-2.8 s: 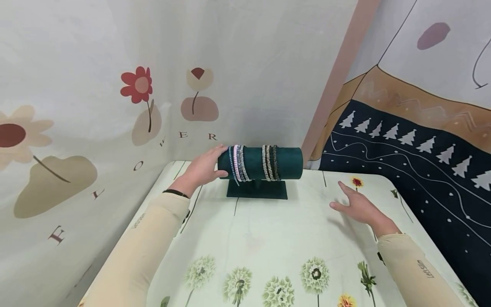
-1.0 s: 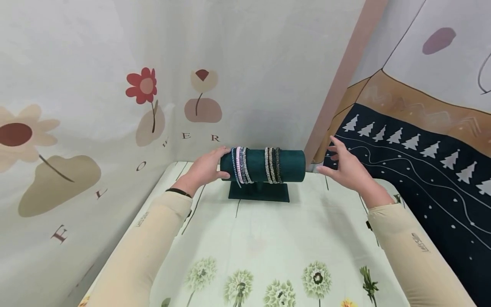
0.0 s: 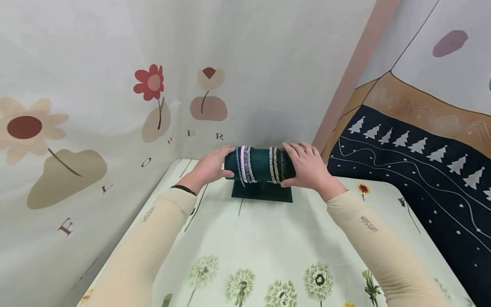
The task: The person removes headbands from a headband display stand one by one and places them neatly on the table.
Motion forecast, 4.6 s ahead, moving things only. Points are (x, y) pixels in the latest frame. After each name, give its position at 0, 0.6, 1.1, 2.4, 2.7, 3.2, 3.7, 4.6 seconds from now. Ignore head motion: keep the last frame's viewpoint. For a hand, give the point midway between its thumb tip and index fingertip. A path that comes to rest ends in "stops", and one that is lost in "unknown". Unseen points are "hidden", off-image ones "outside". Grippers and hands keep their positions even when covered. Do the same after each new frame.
black toothed headband: (282, 164) (282, 164) hidden hidden hidden (285, 163) (288, 163) (296, 164)

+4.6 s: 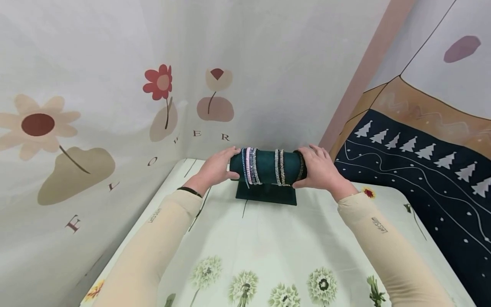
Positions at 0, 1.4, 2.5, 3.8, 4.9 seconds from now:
black toothed headband: (302, 166) (292, 167) (300, 167) (310, 167) (318, 183)
right hand: (289, 168) (285, 169) (293, 169) (303, 167) (316, 183)

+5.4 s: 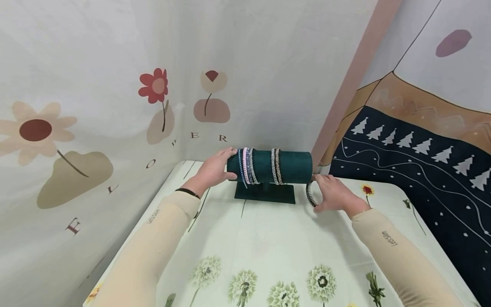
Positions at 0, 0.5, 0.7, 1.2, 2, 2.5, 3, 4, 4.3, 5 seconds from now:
black toothed headband: (308, 194) (302, 204) (300, 206) (298, 202) (305, 203) stops
right hand: (307, 194) (301, 207) (299, 209) (296, 203) (304, 204) stops

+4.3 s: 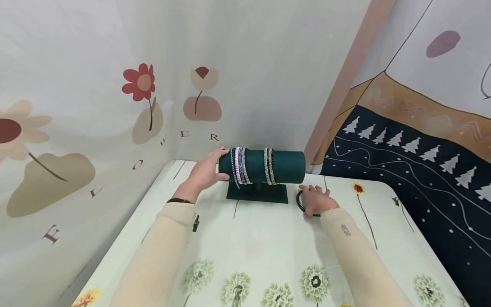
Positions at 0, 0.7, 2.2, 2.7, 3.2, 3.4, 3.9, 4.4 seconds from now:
right hand: (296, 202) (295, 203) (296, 197) (308, 165) (269, 162) (263, 165) stops

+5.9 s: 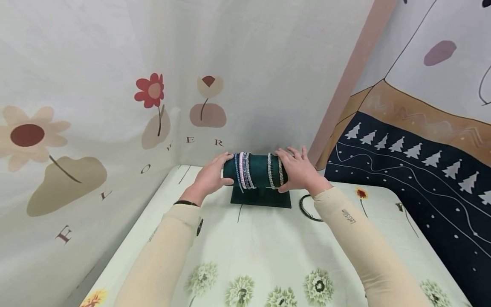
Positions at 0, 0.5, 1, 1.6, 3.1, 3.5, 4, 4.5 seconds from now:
gold-brown beaded headband: (281, 171) (287, 170) (296, 170) (304, 170) (301, 170) (313, 169) (320, 170) (315, 168)
right hand: (271, 170) (277, 170) (285, 169) (292, 169) (291, 169) (298, 170) (308, 171) (304, 169)

